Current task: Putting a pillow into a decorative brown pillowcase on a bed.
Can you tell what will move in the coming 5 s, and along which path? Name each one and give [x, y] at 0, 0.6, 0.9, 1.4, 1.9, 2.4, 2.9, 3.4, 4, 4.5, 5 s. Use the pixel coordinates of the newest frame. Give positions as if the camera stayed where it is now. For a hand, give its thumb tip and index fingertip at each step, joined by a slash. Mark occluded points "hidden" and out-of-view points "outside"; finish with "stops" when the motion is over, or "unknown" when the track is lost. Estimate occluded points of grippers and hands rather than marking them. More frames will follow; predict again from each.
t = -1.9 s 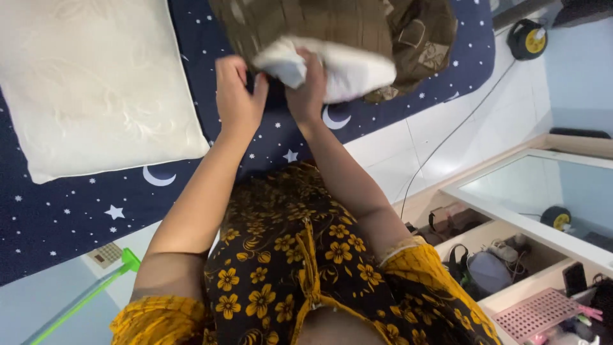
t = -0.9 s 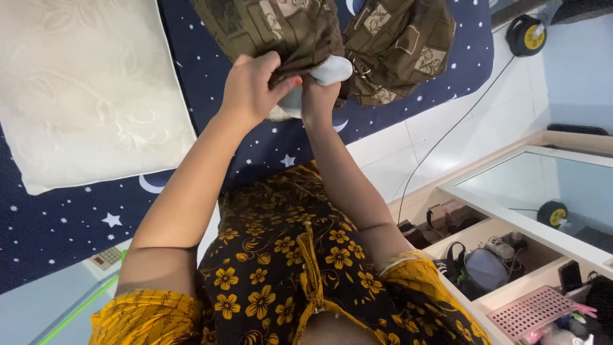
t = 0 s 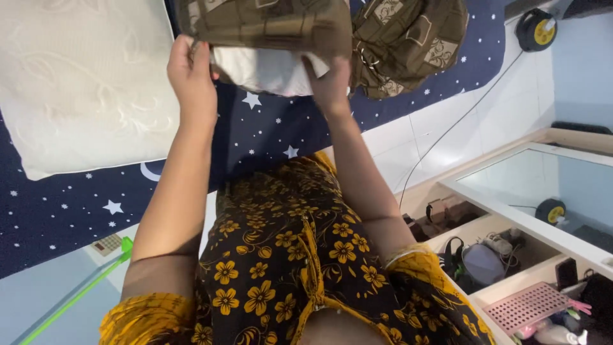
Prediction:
white pillow insert: [268, 70] [346, 91] [297, 49] [320, 19] outside outside outside outside outside outside [347, 30]
brown patterned pillowcase: [263, 23] [270, 42] outside outside [247, 44] [331, 15] outside outside outside outside outside
left hand: [203, 41]/[208, 45] [266, 99]/[263, 79] [247, 36]/[240, 7] [249, 16]/[211, 1] outside outside [199, 41]/outside [190, 34]/outside [176, 19]/[164, 5] [271, 10]/outside outside
right hand: [299, 61]/[305, 44] [324, 97]/[324, 94] [325, 68]/[326, 39] [356, 5]/outside outside outside outside [225, 14]/outside [287, 6]/[289, 26] outside outside

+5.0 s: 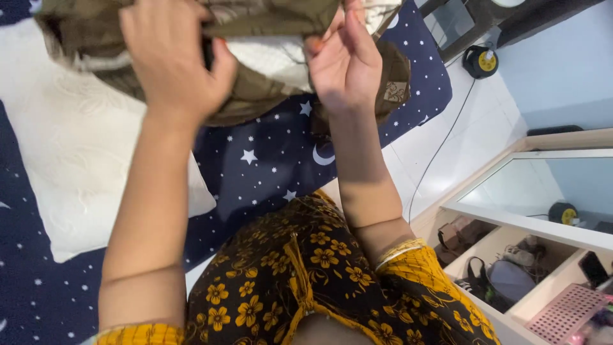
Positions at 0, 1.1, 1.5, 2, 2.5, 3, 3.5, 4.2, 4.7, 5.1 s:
white pillow insert: [273, 59] [236, 14] [221, 58] hidden hidden hidden hidden hidden hidden hidden
brown patterned pillowcase: [244, 34] [217, 62] [203, 29] [216, 61] [243, 65] [234, 59] [210, 86] [203, 57] [197, 99] [207, 6]
right hand: [361, 10]/outside [323, 56]/[326, 25] [264, 77]/[259, 35] [289, 77]/[301, 58] [349, 41]/[365, 41] [387, 22]/[392, 4] [397, 31]/[394, 10] outside [379, 58]/[397, 39] outside

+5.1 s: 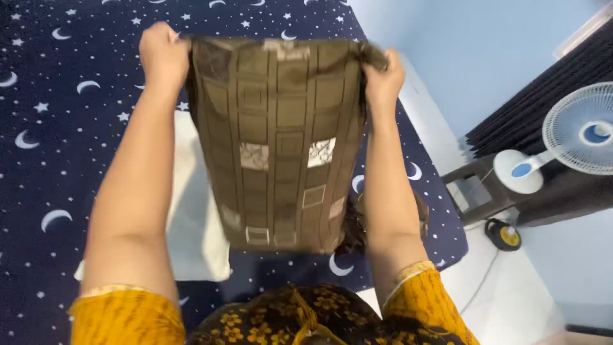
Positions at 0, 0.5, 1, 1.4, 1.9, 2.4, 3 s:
brown patterned pillowcase: [278, 144] [288, 145] [284, 216] [282, 225] [286, 237] [285, 234] [285, 220]
left hand: [176, 46]/[171, 53] [207, 198]/[205, 198] [229, 246]/[219, 248] [219, 240]/[223, 255] [213, 244]/[223, 244] [237, 235]/[244, 236] [219, 255]/[229, 251]
right hand: [368, 67]/[378, 65] [361, 194]/[362, 192] [345, 251]/[347, 249] [350, 243]/[347, 253] [353, 247]/[349, 252] [336, 235]/[324, 235] [335, 266]/[326, 264]

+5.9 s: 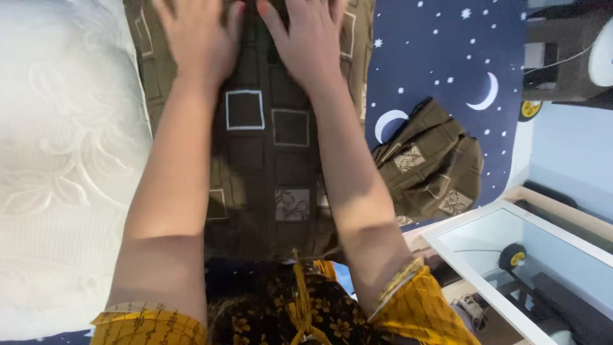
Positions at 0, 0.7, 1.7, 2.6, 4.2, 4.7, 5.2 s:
brown patterned pillowcase: hidden [283, 158] [320, 168] [354, 295] [93, 252] [52, 253] outside

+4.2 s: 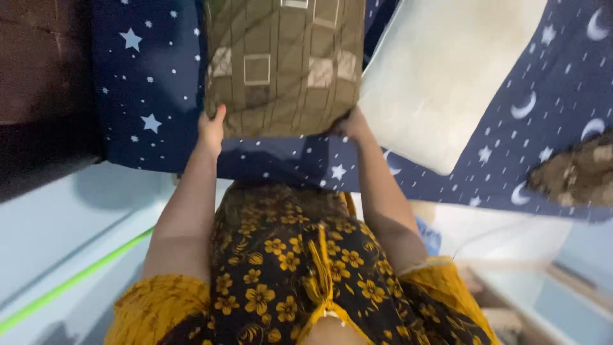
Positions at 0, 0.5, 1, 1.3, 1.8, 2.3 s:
brown patterned pillowcase: [283, 62] [286, 31] outside outside outside outside
right hand: [330, 126]/[338, 104] [308, 84]/[305, 81] outside outside/[309, 5] [323, 33]/[322, 48] outside

